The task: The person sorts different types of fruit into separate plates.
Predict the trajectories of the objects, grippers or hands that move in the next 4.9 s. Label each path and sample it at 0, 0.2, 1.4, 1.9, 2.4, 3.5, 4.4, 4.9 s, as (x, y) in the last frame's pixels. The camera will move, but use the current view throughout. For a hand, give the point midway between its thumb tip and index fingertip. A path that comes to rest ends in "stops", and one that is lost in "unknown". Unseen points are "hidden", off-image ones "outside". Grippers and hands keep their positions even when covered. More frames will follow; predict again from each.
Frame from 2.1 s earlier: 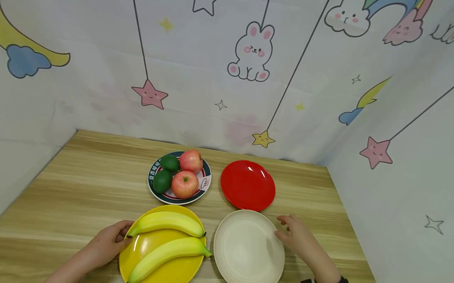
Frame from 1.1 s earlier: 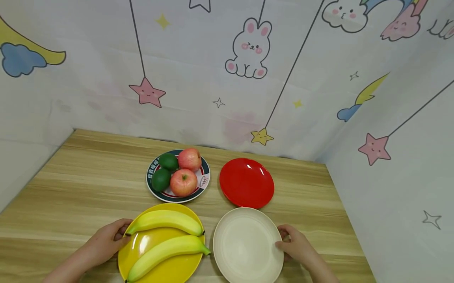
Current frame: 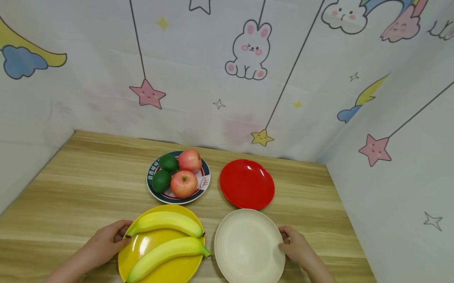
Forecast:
green lime: (161, 181) (161, 181) (161, 181) (161, 181) (161, 181) (169, 180) stops
left hand: (133, 229) (132, 229) (139, 192) (152, 180) (161, 172) (171, 180) (173, 183) (173, 183)

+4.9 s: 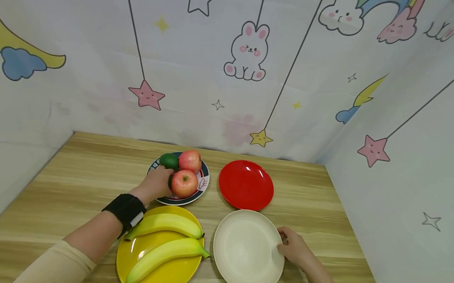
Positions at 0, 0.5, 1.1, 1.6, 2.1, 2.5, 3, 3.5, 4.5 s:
green lime: (170, 182) (168, 180) (165, 181) (164, 179) (171, 177) (185, 180) (203, 189) (214, 194) (238, 218)
left hand: (172, 184) (171, 186) (168, 188) (168, 186) (174, 183) (189, 184) (203, 195) (214, 199) (237, 227)

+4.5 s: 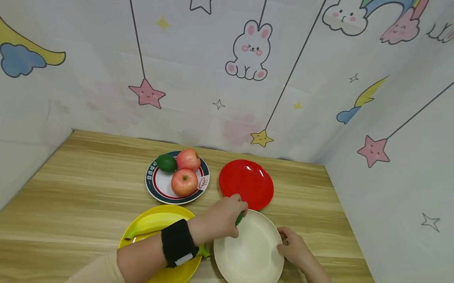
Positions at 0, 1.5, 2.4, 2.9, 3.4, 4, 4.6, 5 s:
green lime: (239, 218) hidden hidden hidden (254, 258) stops
left hand: (237, 227) (259, 269) (265, 273) (269, 269) (262, 259) (256, 240) (244, 219) (230, 209)

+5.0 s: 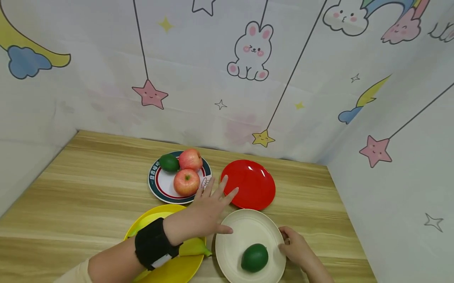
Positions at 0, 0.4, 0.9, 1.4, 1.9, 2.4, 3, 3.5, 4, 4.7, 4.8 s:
left hand: (231, 209) (220, 197) (197, 172) (182, 170) (173, 171) (175, 165) stops

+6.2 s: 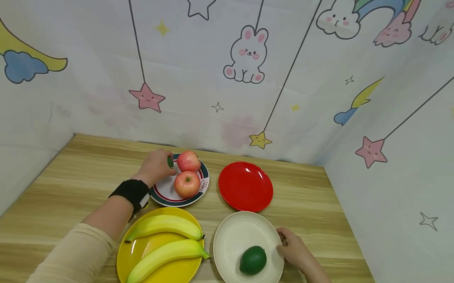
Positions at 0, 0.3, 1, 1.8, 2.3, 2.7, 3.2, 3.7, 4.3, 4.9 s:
green lime: (170, 162) (169, 160) (190, 160) (223, 184) (235, 202) (240, 214) (245, 225) (248, 233) (246, 241) (243, 246)
left hand: (172, 166) (173, 163) (193, 162) (226, 187) (236, 207) (240, 219) (245, 230) (247, 240) (245, 245) (243, 251)

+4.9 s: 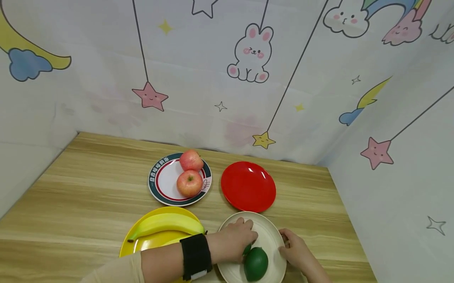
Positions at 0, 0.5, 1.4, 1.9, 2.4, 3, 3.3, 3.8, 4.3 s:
green lime: (246, 248) (247, 249) (239, 241) (234, 235) stops
left hand: (245, 252) (246, 253) (252, 254) (253, 235) (242, 210) (213, 183) (201, 176) (189, 171) (188, 172)
right hand: (272, 239) (272, 239) (272, 239) (272, 239) (272, 237) (276, 188) (273, 176) (266, 173) (264, 180)

